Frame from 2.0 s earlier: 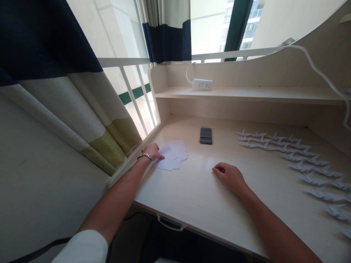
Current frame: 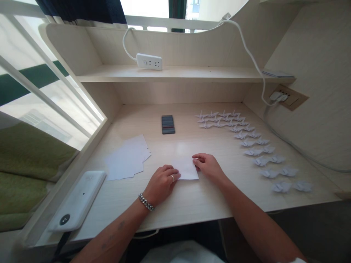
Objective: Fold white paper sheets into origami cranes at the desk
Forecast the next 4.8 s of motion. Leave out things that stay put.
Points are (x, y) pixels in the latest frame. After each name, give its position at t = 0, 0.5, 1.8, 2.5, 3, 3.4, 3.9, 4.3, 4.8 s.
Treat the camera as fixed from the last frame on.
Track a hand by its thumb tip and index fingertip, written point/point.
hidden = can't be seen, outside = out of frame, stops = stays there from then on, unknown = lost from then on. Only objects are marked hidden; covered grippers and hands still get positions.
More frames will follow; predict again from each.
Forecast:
left hand: (177, 178)/(182, 177) (177, 177)/(180, 177) (174, 164)/(170, 163) (174, 163)/(170, 163) (174, 163)/(170, 163) (174, 163)/(171, 163) (175, 163)/(172, 166) stops
right hand: (194, 160)/(191, 158) (194, 176)/(191, 177) (191, 163)/(194, 164) stops

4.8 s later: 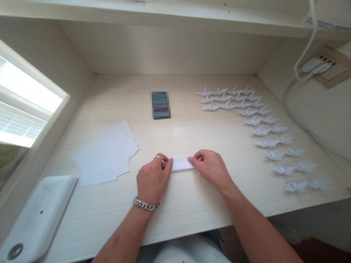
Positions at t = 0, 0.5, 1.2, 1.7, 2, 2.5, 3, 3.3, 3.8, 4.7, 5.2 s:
white square paper sheet: (182, 164) (182, 163) (179, 164) (178, 164) (177, 165) (180, 164) (181, 166) (179, 167) (181, 167) (190, 170) (191, 166)
left hand: (170, 160)/(167, 163) (170, 160)/(167, 164) (170, 161)/(166, 164) (168, 178)/(174, 171) (176, 189)/(181, 171) (178, 189)/(181, 173) (163, 194)/(164, 178) (174, 192)/(178, 175) (176, 194)/(179, 176) (182, 175)/(182, 176) (189, 175)/(186, 173)
right hand: (191, 158)/(194, 163) (190, 157)/(194, 163) (191, 162)/(183, 163) (174, 185)/(174, 168) (181, 186)/(179, 168) (183, 189)/(181, 172) (170, 195)/(172, 174) (177, 193)/(179, 173) (180, 190)/(179, 173) (195, 181)/(192, 173) (193, 175)/(189, 171)

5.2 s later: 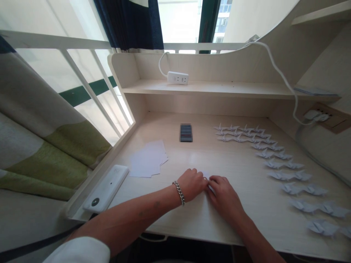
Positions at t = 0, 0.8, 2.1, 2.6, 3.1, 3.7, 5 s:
white square paper sheet: (206, 178) (197, 162) (192, 165) (203, 164) (193, 161) (192, 163) (189, 167)
left hand: (204, 184)/(202, 184) (194, 151)/(192, 156) (191, 159)/(190, 161) (187, 159)/(188, 161) (193, 159)/(192, 161) stops
right hand: (208, 186)/(205, 183) (203, 158)/(203, 161) (195, 160)/(195, 162) (207, 158)/(207, 161) (204, 151)/(201, 157) (200, 157)/(199, 157) (198, 162)/(197, 160)

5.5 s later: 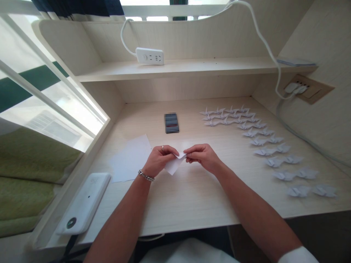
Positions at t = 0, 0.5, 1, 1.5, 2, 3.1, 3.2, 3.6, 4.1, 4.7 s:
left hand: (179, 155)/(179, 156) (179, 156)/(179, 158) (179, 156)/(182, 156) (180, 156)/(180, 153) (181, 158)/(181, 156) (181, 154)/(181, 154) (179, 153)/(181, 151) (182, 153)/(181, 151) (180, 152)/(180, 150) (179, 151)/(177, 148)

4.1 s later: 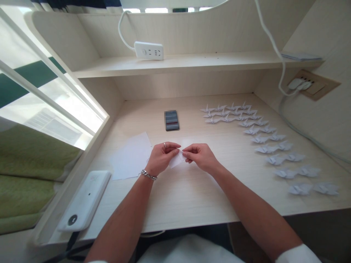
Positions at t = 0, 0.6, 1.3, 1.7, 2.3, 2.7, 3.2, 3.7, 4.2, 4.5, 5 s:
left hand: (180, 150)/(180, 147) (179, 149)/(177, 146) (177, 149)/(176, 146) (181, 152)/(180, 148) (181, 153)/(179, 146) (176, 146)/(177, 144) (183, 152)/(179, 148) (182, 151)/(178, 147) (174, 148)/(167, 143) (178, 150)/(173, 146) (184, 155)/(179, 149)
right hand: (182, 153)/(181, 153) (183, 153)/(183, 149) (184, 155)/(182, 149) (181, 154)/(181, 154) (183, 153)/(183, 156) (183, 153)/(184, 156) (182, 154)/(183, 157) (183, 153)/(184, 156) (189, 148)/(191, 152) (184, 152)/(187, 155) (185, 156)/(184, 159)

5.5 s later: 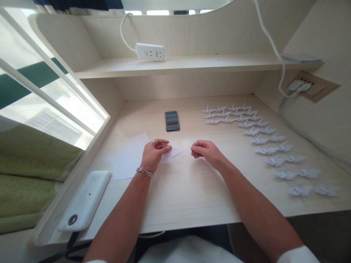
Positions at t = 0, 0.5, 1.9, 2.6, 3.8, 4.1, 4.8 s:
white square paper sheet: (173, 153) (179, 167) (182, 158) (182, 156) (181, 162) (181, 160) (179, 160)
left hand: (173, 147)/(167, 143) (182, 157)/(183, 160) (178, 150)/(181, 150) (180, 156)/(180, 156) (181, 156)/(182, 154) (180, 153)/(181, 152) (180, 149)/(180, 147)
right hand: (191, 149)/(191, 151) (186, 154)/(187, 157) (190, 147)/(190, 149) (185, 152)/(185, 154) (183, 155)/(181, 153) stops

